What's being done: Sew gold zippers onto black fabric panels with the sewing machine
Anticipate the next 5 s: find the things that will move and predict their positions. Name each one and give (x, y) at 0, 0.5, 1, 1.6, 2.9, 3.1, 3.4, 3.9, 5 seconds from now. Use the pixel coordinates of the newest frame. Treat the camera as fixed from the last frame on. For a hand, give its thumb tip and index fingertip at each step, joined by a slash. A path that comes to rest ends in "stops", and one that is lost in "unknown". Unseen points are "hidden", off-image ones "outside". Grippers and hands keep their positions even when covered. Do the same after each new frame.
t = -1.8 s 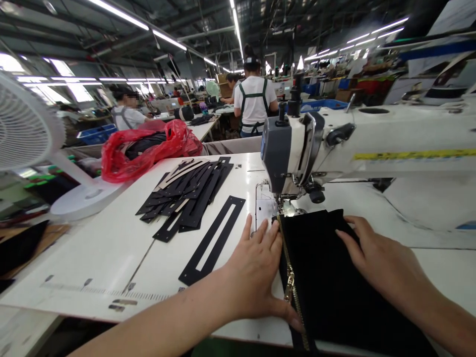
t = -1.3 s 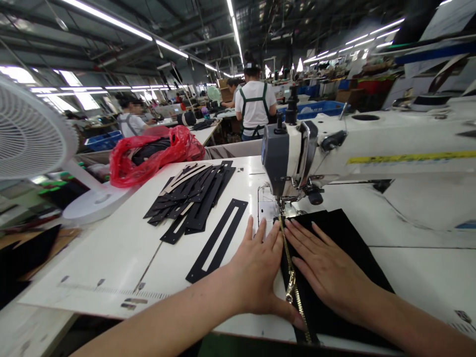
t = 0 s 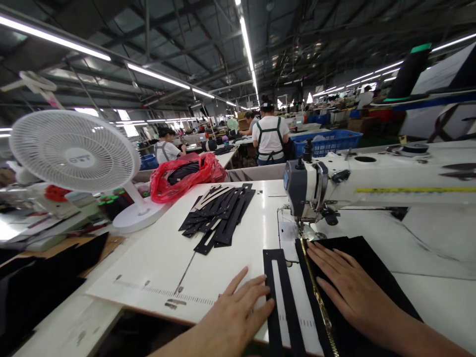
black fabric panel with gold zipper: (350, 293) (355, 292) (354, 288) (357, 285) (351, 278) (353, 269) (348, 253) (349, 263) (352, 264)
black slotted zipper facing: (283, 299) (289, 283) (308, 284) (311, 278) (310, 274) (311, 268) (312, 256) (315, 261) (315, 262)
left hand: outside/(278, 298) (273, 252)/(287, 246) (302, 265)/(307, 263) (298, 267)/(307, 257) (303, 262)/(309, 254) (304, 254)/(309, 251) (306, 243)/(310, 240) (303, 248)/(310, 242) (304, 247)/(311, 241)
right hand: (319, 279)/(305, 251) (320, 279)/(304, 251) (319, 277)/(301, 246) (316, 275)/(301, 247) (325, 280)/(305, 252) (325, 275)/(306, 248) (326, 261)/(308, 236) (318, 255)/(304, 233) (321, 259)/(306, 237)

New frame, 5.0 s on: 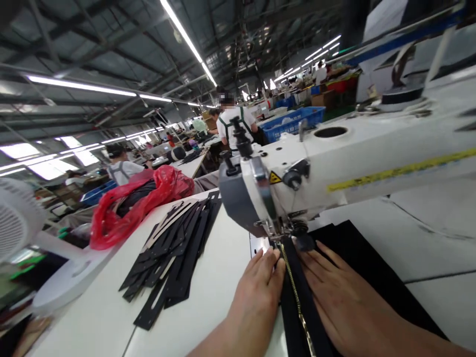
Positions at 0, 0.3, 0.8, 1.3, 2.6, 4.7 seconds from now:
black fabric panel with gold zipper: (350, 290) (341, 284) (344, 281) (344, 280) (362, 294) (334, 251)
black slotted zipper facing: (299, 300) (297, 295) (298, 295) (299, 294) (303, 307) (294, 264)
left hand: (281, 277)/(290, 261) (283, 273)/(290, 261) (285, 275)/(290, 261) (286, 274)/(291, 264) (287, 290)/(296, 286) (281, 277)/(292, 270)
right hand: (307, 287)/(282, 258) (312, 290)/(283, 259) (315, 295)/(284, 259) (316, 292)/(282, 260) (323, 306)/(288, 275) (297, 232)/(300, 240)

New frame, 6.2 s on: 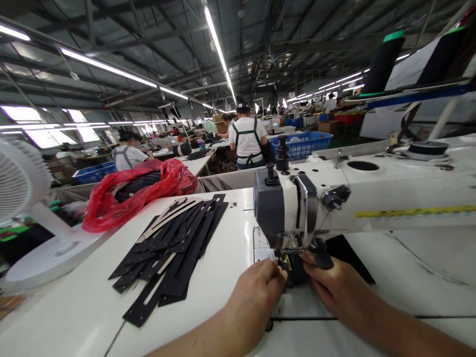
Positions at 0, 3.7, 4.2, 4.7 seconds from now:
black fabric panel with gold zipper: (335, 258) (370, 327) (367, 321) (367, 333)
black slotted zipper facing: (292, 266) (336, 268) (335, 268) (340, 269)
left hand: (286, 282)/(290, 278) outside outside (296, 304)/(304, 290)

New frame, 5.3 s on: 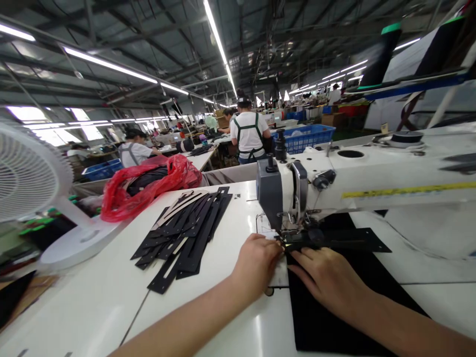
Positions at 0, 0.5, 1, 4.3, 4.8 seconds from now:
black fabric panel with gold zipper: (346, 293) (344, 289) (351, 281) (339, 287) (341, 294)
black slotted zipper facing: (331, 241) (326, 238) (330, 237) (299, 290) (300, 297)
left hand: (279, 251)/(285, 253) (282, 256)/(287, 253) (288, 253)/(290, 253) (281, 280)/(288, 278) (283, 268)/(284, 268)
right hand: (295, 262)/(290, 256) (301, 259)/(288, 244) (300, 259)/(284, 245) (337, 230)/(323, 229) (342, 239)/(324, 228)

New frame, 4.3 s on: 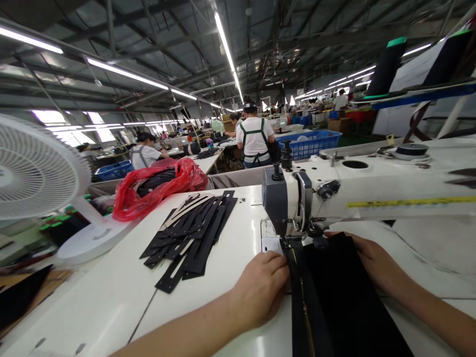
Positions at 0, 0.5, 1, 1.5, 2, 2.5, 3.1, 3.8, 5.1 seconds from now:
black fabric panel with gold zipper: (344, 297) (346, 304) (346, 309) (346, 299) (347, 304) (345, 297) (347, 292) (350, 293) (337, 260)
black slotted zipper facing: (303, 297) (304, 305) (303, 309) (308, 304) (309, 311) (307, 297) (309, 300) (308, 302) (299, 269)
left hand: (285, 286)/(292, 285) (287, 274)/(288, 275) (287, 277)/(286, 279) (284, 269)/(288, 258) (290, 273)/(297, 270) (291, 271)/(298, 268) (294, 294)/(304, 281) (299, 307)/(307, 294) (289, 269)/(297, 264)
right hand: (342, 239)/(328, 237) (348, 248)/(330, 236) (336, 237)/(337, 242) (310, 267)/(296, 256) (307, 270)/(293, 256) (309, 267)/(292, 256) (316, 291)/(311, 291) (321, 312)/(302, 284) (299, 252)/(288, 248)

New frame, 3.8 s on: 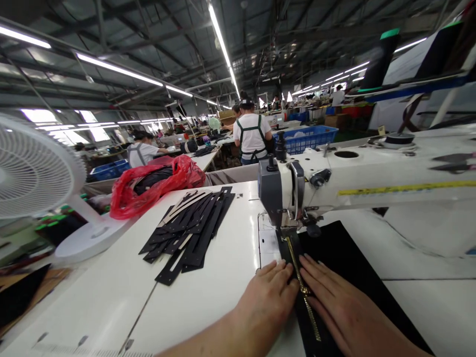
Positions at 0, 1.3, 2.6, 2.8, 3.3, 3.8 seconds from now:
black fabric panel with gold zipper: (342, 278) (330, 249) stops
black slotted zipper facing: (303, 288) (295, 258) (296, 257) (293, 256) (295, 244) (291, 251)
left hand: (295, 292)/(302, 281) (285, 259)/(292, 253) (283, 272)/(296, 254) (282, 269)/(293, 262) (293, 251)/(281, 249) (289, 270)/(294, 267)
right hand: (315, 296)/(297, 272) (295, 243)/(285, 239) (297, 245)/(297, 239) (303, 280)/(287, 252) (294, 239)/(292, 250) (315, 271)/(290, 260)

